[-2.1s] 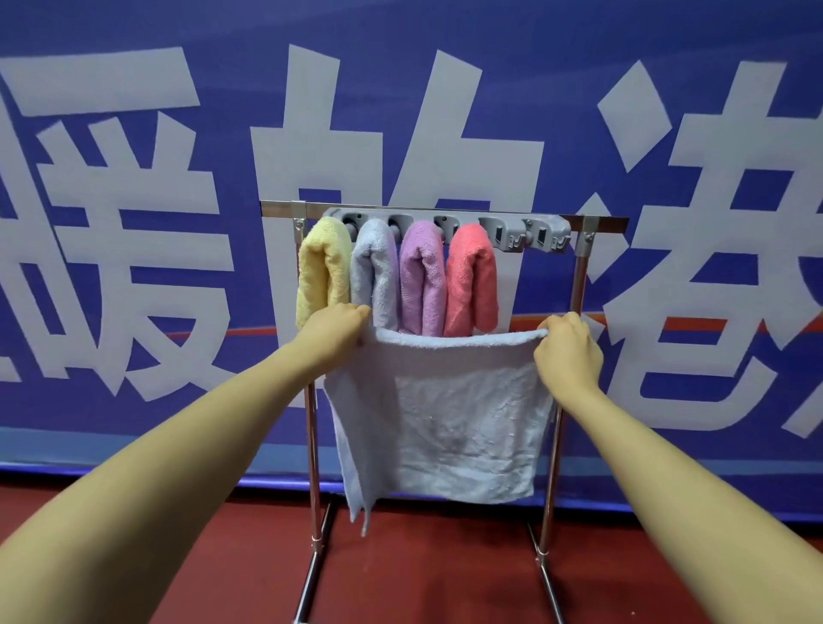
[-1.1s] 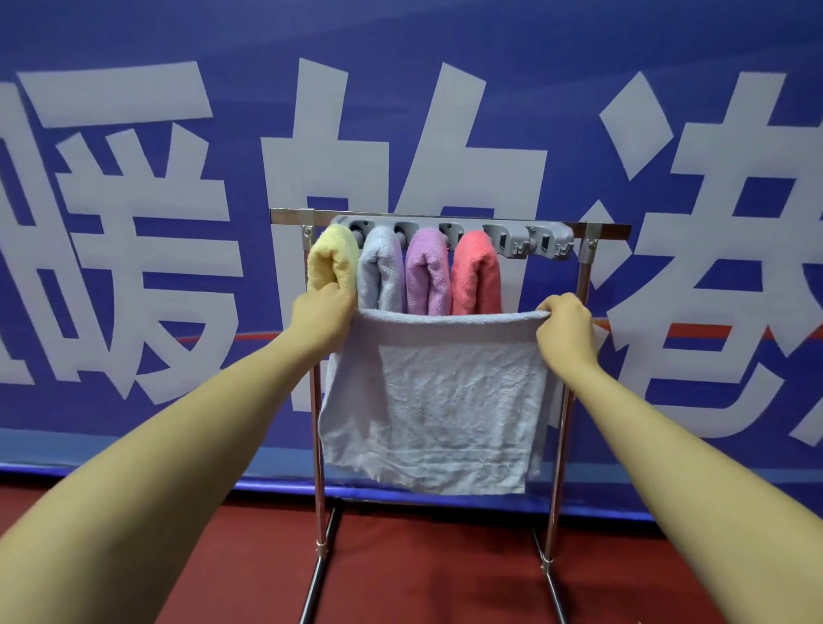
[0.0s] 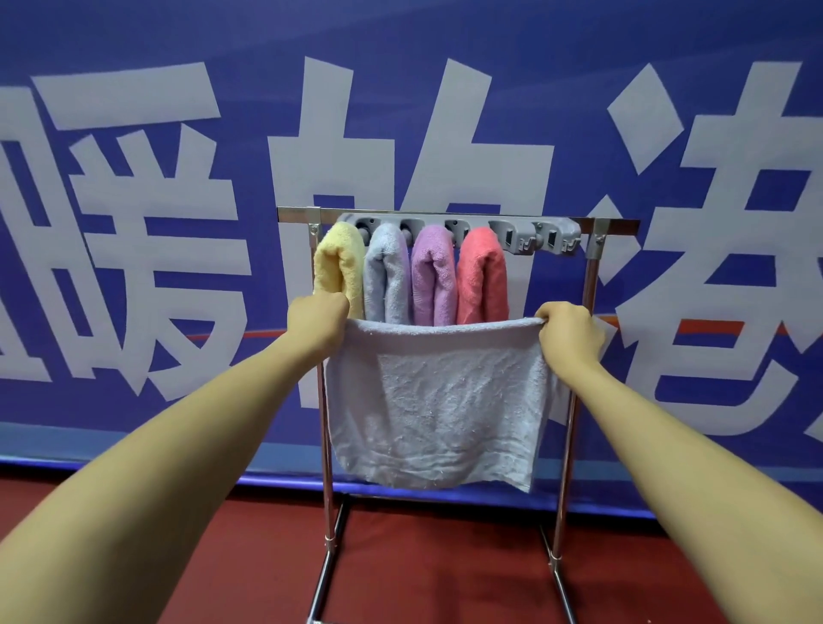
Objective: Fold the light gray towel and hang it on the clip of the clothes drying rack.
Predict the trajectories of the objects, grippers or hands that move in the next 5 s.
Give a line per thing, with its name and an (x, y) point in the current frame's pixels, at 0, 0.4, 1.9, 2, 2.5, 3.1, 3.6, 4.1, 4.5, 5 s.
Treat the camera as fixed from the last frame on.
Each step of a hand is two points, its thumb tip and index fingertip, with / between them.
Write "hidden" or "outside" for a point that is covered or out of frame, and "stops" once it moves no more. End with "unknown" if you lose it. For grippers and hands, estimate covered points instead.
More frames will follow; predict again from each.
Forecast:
light gray towel: (438, 403) (434, 411) (443, 437) (446, 434) (453, 420) (450, 407) (434, 419) (431, 426) (428, 401) (435, 408)
left hand: (322, 322)/(330, 322) (321, 325)/(329, 331) (448, 336)/(456, 317) (446, 335)/(453, 314) (443, 352)/(440, 361) (392, 327)/(385, 334) (396, 334)/(363, 337) (381, 327)/(390, 323) (384, 314)/(384, 314) (414, 308)/(403, 309)
right hand: (562, 328)/(542, 324) (551, 328)/(538, 323) (457, 339)/(467, 330) (455, 340)/(460, 325) (478, 312)/(482, 313) (498, 326)/(494, 316) (488, 332)/(501, 338) (482, 336)/(482, 336) (498, 326)/(486, 323) (487, 322)/(483, 314)

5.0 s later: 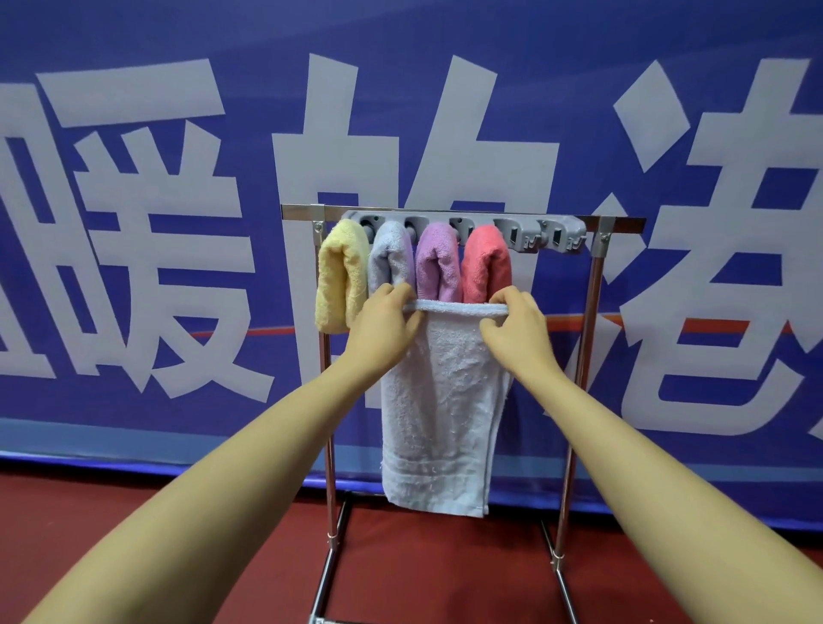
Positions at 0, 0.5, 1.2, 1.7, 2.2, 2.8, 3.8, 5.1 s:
light gray towel: (440, 405) (437, 416) (453, 438) (449, 434) (435, 419) (450, 414) (444, 372) (511, 280)
left hand: (420, 306)/(408, 306) (422, 316)/(405, 319) (435, 328)/(446, 318) (427, 338)/(429, 338) (439, 332)/(439, 325) (431, 332)/(425, 325) (443, 332)/(436, 334) (488, 288)/(477, 274)
right hand: (492, 320)/(488, 311) (467, 334)/(474, 334) (456, 332)/(441, 318) (455, 356)/(452, 344) (473, 338)/(465, 327) (476, 335)/(478, 323) (523, 326)/(532, 278) (561, 284)/(551, 261)

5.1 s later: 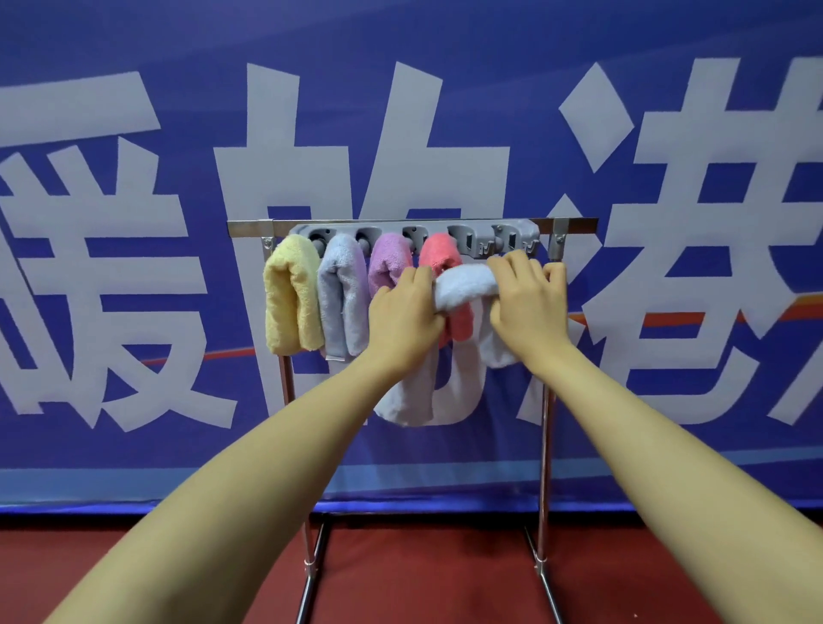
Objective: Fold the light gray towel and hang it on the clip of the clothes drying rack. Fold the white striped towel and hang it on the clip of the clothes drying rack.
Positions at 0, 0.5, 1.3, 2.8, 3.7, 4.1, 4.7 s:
light gray towel: (460, 291) (501, 218) (481, 284) (476, 278) (481, 287) (492, 292) (492, 292)
left hand: (437, 301)/(425, 287) (478, 213)/(472, 195) (469, 267)/(468, 248) (439, 279)/(436, 292) (459, 277)/(452, 239) (439, 324)/(434, 286) (399, 505)/(395, 493)
right hand: (511, 293)/(500, 269) (548, 223)/(541, 211) (498, 261)/(498, 238) (473, 280)/(507, 255) (480, 253)/(481, 236) (484, 314)/(481, 286) (450, 493)/(444, 477)

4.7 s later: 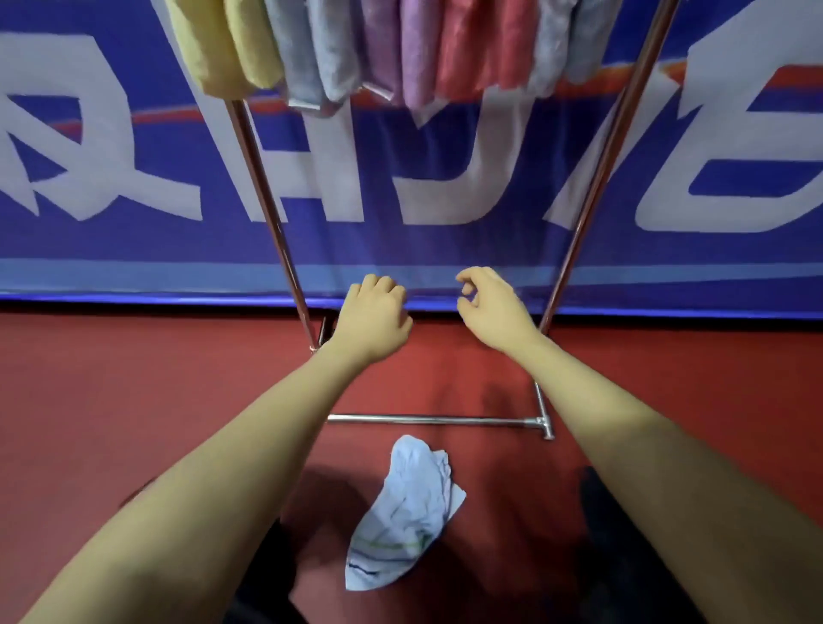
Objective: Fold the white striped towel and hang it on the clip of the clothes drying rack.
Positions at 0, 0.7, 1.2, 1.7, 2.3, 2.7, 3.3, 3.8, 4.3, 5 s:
white striped towel: (404, 512) (404, 512) (407, 512) (415, 452) (442, 300) (427, 254) (365, 300) (375, 308) (441, 286) (391, 301)
left hand: (403, 308)/(398, 296) (405, 423)/(406, 418) (414, 459)/(413, 449) (421, 402)/(415, 404) (438, 244)/(417, 260) (432, 64)/(406, 100) (383, 23)/(347, 76) (435, 108)/(424, 137) (432, 9)/(410, 55) (352, 16)/(329, 41)
right hand: (464, 298)/(458, 281) (441, 423)/(433, 421) (431, 452)/(426, 460) (440, 385)/(434, 382) (484, 219)/(482, 216) (471, 187)/(502, 165) (489, 80)/(479, 99) outside/(451, 11) (508, 42)/(532, 47) (475, 138)/(468, 170)

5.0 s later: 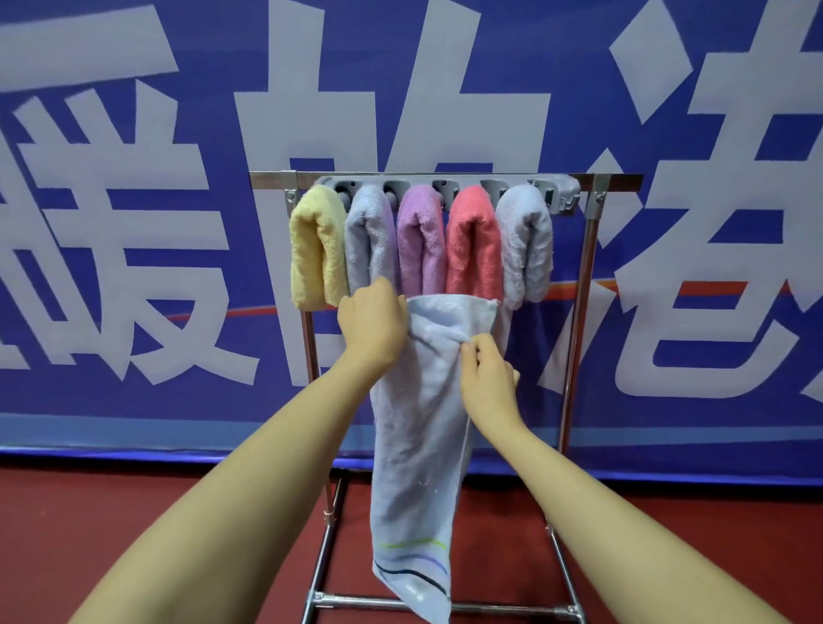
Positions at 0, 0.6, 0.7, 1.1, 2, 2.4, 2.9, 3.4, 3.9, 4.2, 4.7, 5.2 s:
white striped towel: (420, 444) (440, 463) (423, 459) (433, 446) (405, 453) (448, 443) (439, 447) (461, 437) (438, 448) (434, 452) (443, 448) (440, 429)
left hand: (399, 285)/(385, 293) (432, 314)/(436, 302) (439, 331)/(437, 301) (396, 326)/(391, 345) (432, 308)/(403, 326) (423, 344)/(437, 299) (407, 377)/(418, 339) (406, 312)/(413, 308) (398, 309)/(405, 312) (422, 312)/(435, 313) (427, 344)/(416, 321) (418, 345)/(409, 347)
right hand: (469, 342)/(466, 361) (440, 341)/(426, 346) (442, 340)/(429, 345) (466, 311)/(456, 315) (424, 330)/(418, 335) (434, 317)/(435, 320) (461, 304)/(455, 316) (490, 322)/(480, 326) (503, 331)/(485, 326) (426, 323)/(432, 329) (431, 311)/(432, 325) (466, 297)/(458, 293)

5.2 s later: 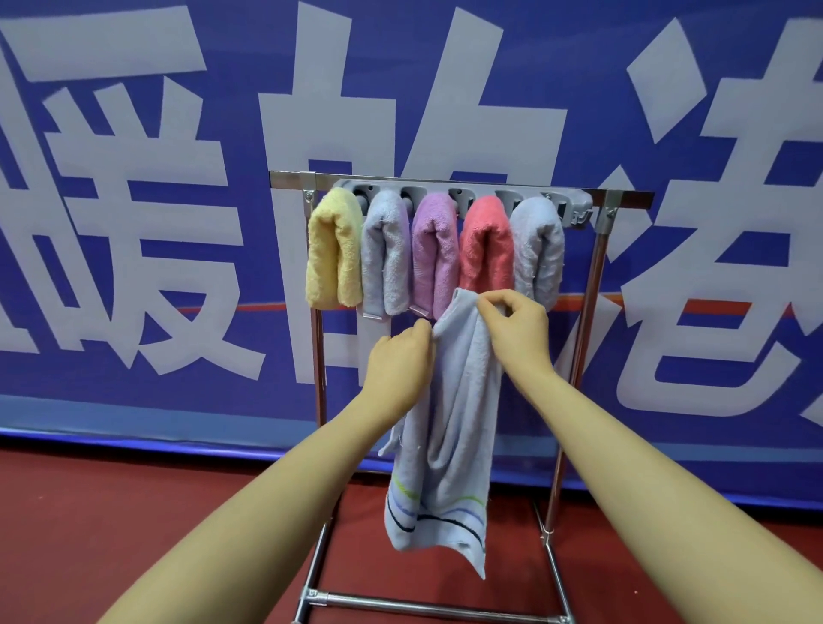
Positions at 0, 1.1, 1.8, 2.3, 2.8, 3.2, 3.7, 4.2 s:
white striped towel: (447, 431) (432, 437) (433, 417) (442, 395) (437, 390) (441, 385) (438, 381) (431, 392)
left hand: (429, 348)/(421, 349) (450, 314)/(439, 332) (351, 313)/(358, 306) (316, 287)/(330, 278) (333, 302)/(335, 304) (327, 281)/(337, 288) (322, 273)/(334, 279) (313, 292)/(328, 300)
right hand: (479, 303)/(472, 299) (459, 337)/(462, 351) (513, 309)/(519, 295) (555, 310)/(553, 290) (560, 295)/(542, 291) (552, 309)/(552, 291) (565, 286)/(555, 276) (561, 297)/(546, 298)

